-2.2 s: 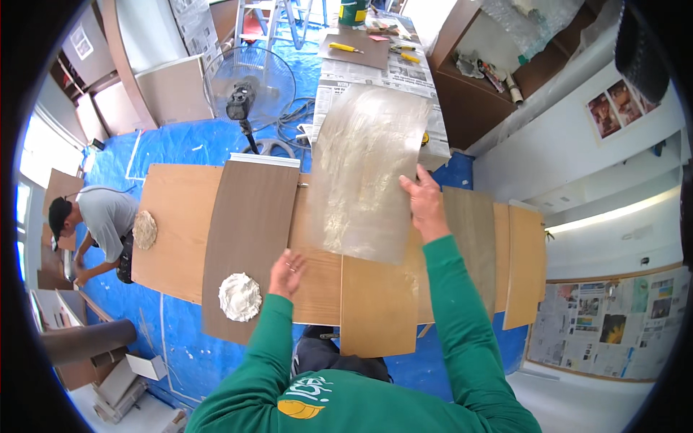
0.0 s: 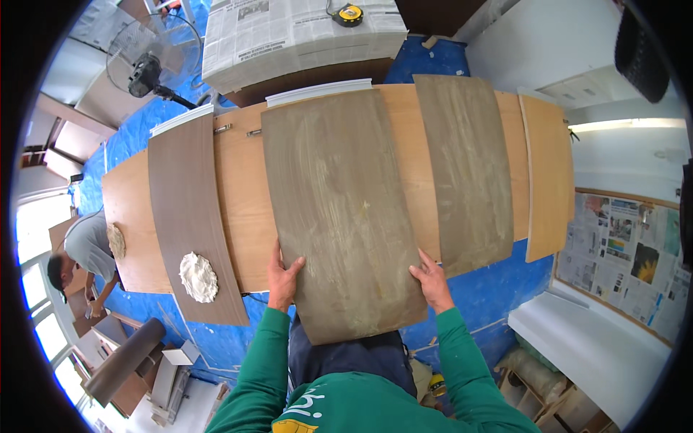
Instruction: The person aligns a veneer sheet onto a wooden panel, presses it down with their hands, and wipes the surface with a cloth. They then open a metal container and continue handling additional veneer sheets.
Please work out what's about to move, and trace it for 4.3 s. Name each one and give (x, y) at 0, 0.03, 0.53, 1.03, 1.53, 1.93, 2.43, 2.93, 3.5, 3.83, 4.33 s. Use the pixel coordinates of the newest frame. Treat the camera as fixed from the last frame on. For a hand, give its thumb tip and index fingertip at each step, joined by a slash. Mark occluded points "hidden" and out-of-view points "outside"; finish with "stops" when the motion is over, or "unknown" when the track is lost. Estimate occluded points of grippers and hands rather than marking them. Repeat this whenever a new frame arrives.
grey-brown glue-coated veneer sheet: (341, 211) (341, 212) (341, 209) (337, 210) (349, 209) (342, 214) (347, 229) (345, 226) (345, 227) (349, 231) (356, 219)
left hand: (303, 262)/(280, 238) (303, 264)/(281, 241) (301, 259)/(279, 233) (299, 256)/(278, 231) (294, 256)/(278, 230) (290, 254)/(281, 233) (285, 260)/(276, 238) (296, 258)/(286, 237) (307, 275)/(304, 272) (312, 292)/(306, 289) (329, 282)/(318, 281)
right hand: (411, 269)/(416, 249) (411, 270)/(415, 249) (411, 269)/(416, 250) (406, 270)/(411, 251) (402, 268)/(410, 250) (395, 263)/(402, 245) (403, 267)/(408, 248) (411, 267)/(417, 247) (408, 250)/(415, 242) (409, 244)/(412, 240) (417, 232)/(422, 225)

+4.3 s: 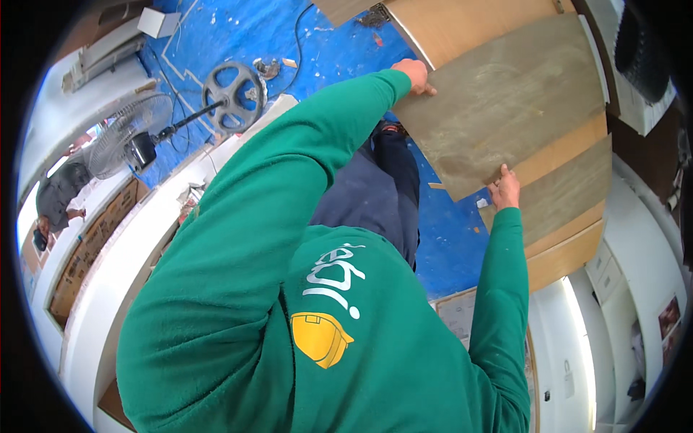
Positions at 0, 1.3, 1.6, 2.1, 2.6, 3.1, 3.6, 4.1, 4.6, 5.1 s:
grey-brown glue-coated veneer sheet: (504, 103) (504, 89) (511, 92) (534, 103) (545, 109) (539, 102) (507, 88) (494, 88) (495, 88) (500, 98)
left hand: (433, 97)/(415, 84) (380, 96)/(379, 93) (383, 95)/(381, 94) (411, 73)/(408, 74) (436, 90)/(442, 86) (440, 99)/(444, 91) (392, 105)/(389, 99) (385, 97)/(377, 90) (377, 80)/(377, 73) (366, 75)/(383, 65)
right hand: (503, 164)/(503, 165) (448, 176)/(446, 177) (452, 181)/(448, 180) (473, 188)/(469, 183) (487, 205)/(480, 202) (480, 199)/(473, 195) (452, 187)/(456, 188) (447, 179)/(456, 180) (450, 170)/(455, 169) (449, 168)/(445, 165)

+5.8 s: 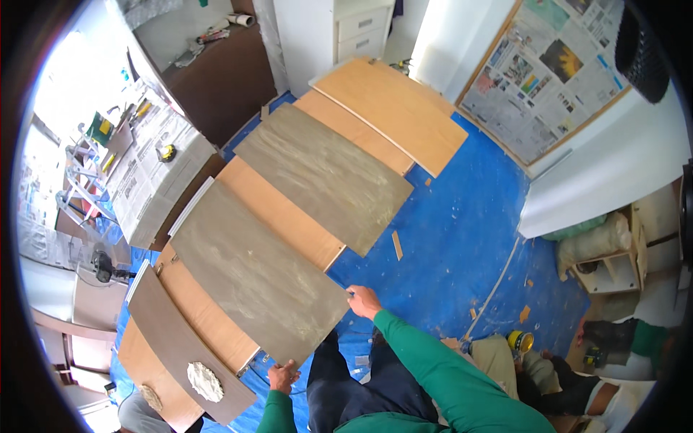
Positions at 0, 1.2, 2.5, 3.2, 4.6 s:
grey-brown glue-coated veneer sheet: (254, 271) (437, 227) (429, 138) (405, 115) (395, 119)
left hand: (292, 362)/(289, 363) (301, 197)/(290, 175) (408, 166)/(402, 172) (378, 138)/(369, 146) (418, 167)/(412, 178)
right hand: (348, 299)/(348, 293) (524, 221)/(520, 200) (488, 133)/(483, 129) (459, 112)/(455, 110) (444, 124)/(436, 122)

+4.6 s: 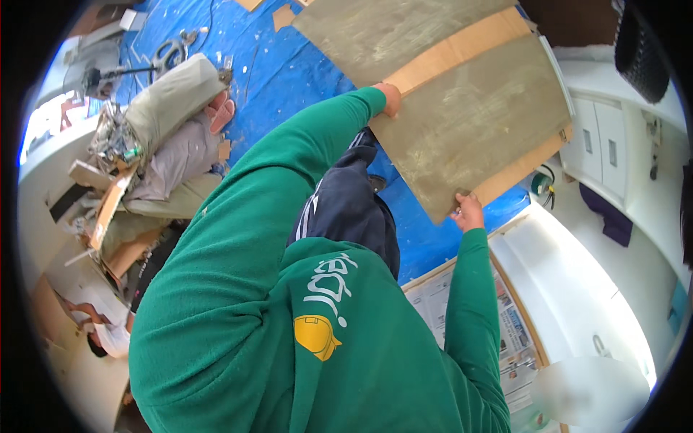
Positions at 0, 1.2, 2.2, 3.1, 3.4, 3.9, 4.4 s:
grey-brown glue-coated veneer sheet: (476, 121) (475, 110) (468, 109) (478, 115) (481, 122) (529, 118) (545, 110)
left hand: (397, 119)/(385, 110) (378, 121)/(366, 114) (372, 120)/(359, 115) (375, 119)/(364, 116) (402, 104)/(394, 100) (455, 111)/(464, 86) (504, 84)/(506, 81)
right hand: (456, 195)/(464, 189) (437, 195)/(437, 194) (429, 196)/(429, 198) (446, 203)/(444, 203) (476, 207)/(482, 200) (527, 219)/(523, 206) (561, 208)/(558, 206)

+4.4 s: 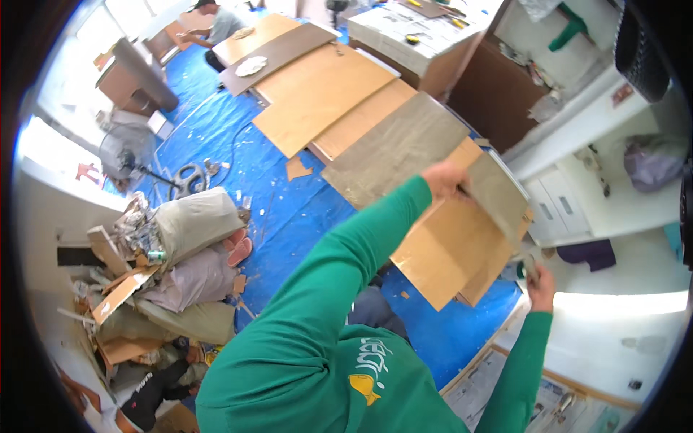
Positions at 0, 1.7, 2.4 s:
grey-brown glue-coated veneer sheet: (500, 200) (324, 19) (311, 117)
left hand: (470, 194)/(471, 192) (261, 4)/outside (240, 135)/(247, 133)
right hand: (538, 262)/(535, 262) (396, 43)/(409, 42) (294, 174)/(295, 175)

